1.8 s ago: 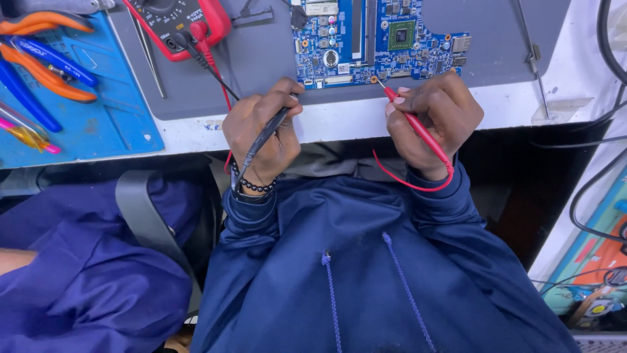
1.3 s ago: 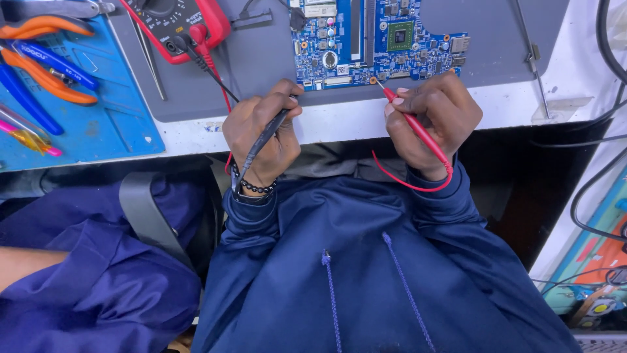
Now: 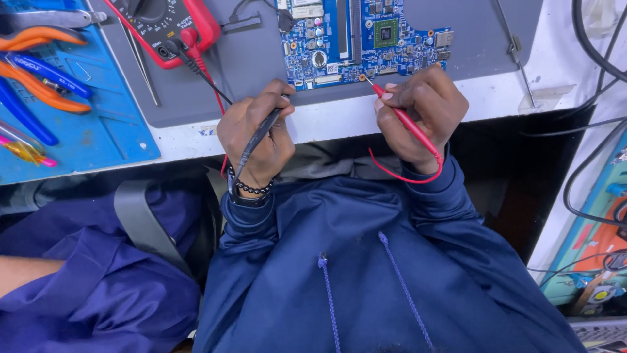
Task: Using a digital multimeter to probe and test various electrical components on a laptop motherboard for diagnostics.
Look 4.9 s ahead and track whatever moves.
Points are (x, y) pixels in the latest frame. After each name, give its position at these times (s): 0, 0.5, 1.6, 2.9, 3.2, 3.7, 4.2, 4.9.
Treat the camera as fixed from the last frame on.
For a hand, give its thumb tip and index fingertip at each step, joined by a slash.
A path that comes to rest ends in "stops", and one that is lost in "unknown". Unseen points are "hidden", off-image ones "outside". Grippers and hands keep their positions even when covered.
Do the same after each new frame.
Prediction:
red multimeter probe: (406, 120) (427, 118) (426, 109) (426, 108) (425, 107) (456, 100) (438, 103) (434, 103)
left hand: (291, 102)/(286, 101) (290, 102)/(287, 102) (274, 97)/(283, 97) (279, 97)/(285, 99) (279, 96)/(285, 98) (292, 104)/(290, 101) stops
right hand: (380, 94)/(389, 107) (406, 92)/(415, 101) (406, 75)/(416, 86) (406, 75)/(415, 88) (405, 77)/(415, 88) (431, 73)/(443, 83) (420, 73)/(427, 85) (417, 75)/(421, 86)

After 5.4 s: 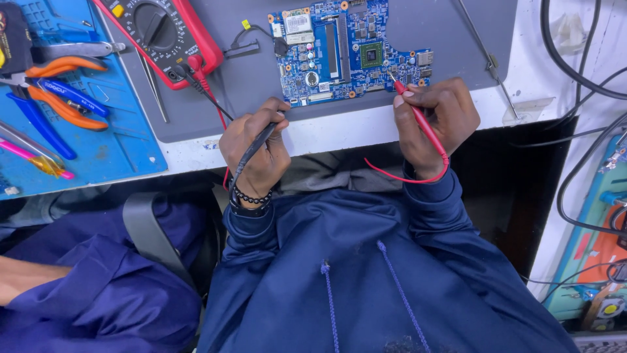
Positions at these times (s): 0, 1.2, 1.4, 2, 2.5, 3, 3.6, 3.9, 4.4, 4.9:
red multimeter probe: (419, 117) (417, 118) (416, 119) (416, 119) (426, 127) (422, 125) stops
right hand: (400, 91)/(407, 99) (401, 92)/(405, 103) (402, 94)/(407, 106) (401, 95)/(405, 107) (408, 101)/(413, 113) stops

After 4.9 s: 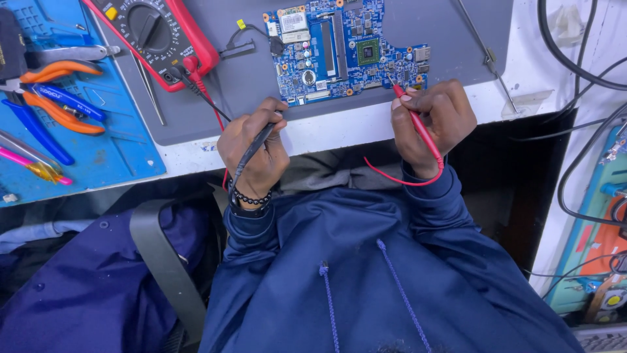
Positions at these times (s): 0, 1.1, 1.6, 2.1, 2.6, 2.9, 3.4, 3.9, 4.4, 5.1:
right hand: (402, 95)/(406, 107) (394, 100)/(399, 109) (394, 100)/(397, 109) (394, 100)/(397, 109) (391, 95)/(395, 101) (389, 92)/(393, 98) (387, 93)/(394, 100) (388, 93)/(394, 98) (388, 92)/(395, 100) (394, 93)/(406, 96)

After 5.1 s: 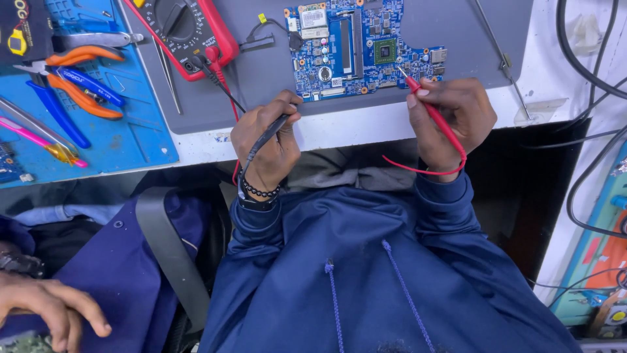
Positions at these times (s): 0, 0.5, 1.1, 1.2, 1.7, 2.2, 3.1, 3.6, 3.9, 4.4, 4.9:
red multimeter probe: (434, 114) (469, 101) (516, 59) (498, 35) outside outside outside outside outside outside outside
black multimeter probe: (268, 133) (266, 133) (271, 129) (270, 131) (277, 125) (277, 123) (276, 110) (270, 112) (145, 285) (158, 307) (282, 91)
left hand: (298, 111)/(296, 108) (292, 111)/(290, 105) (294, 111)/(291, 103) (293, 110)/(292, 103) (295, 101)/(299, 100) (298, 105)/(300, 100) (283, 105)/(284, 108) (168, 302)/(177, 323) outside outside (274, 92)/(278, 102)
right hand: (409, 92)/(421, 97) (449, 98)/(475, 88) (494, 66)/(501, 46) (485, 55)/(474, 36) outside outside outside outside outside outside outside

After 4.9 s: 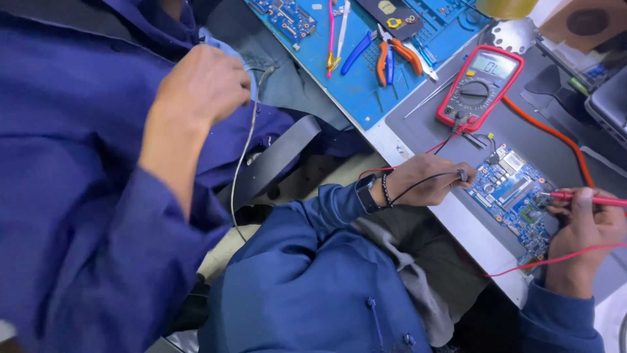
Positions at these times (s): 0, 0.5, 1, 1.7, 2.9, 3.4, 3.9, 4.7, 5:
left hand: (452, 170)/(450, 175) (459, 176)/(470, 179) stops
right hand: (586, 188)/(578, 192) (586, 188)/(576, 195) (581, 189)/(578, 195) (579, 189)/(577, 193) (577, 186)/(565, 194) stops

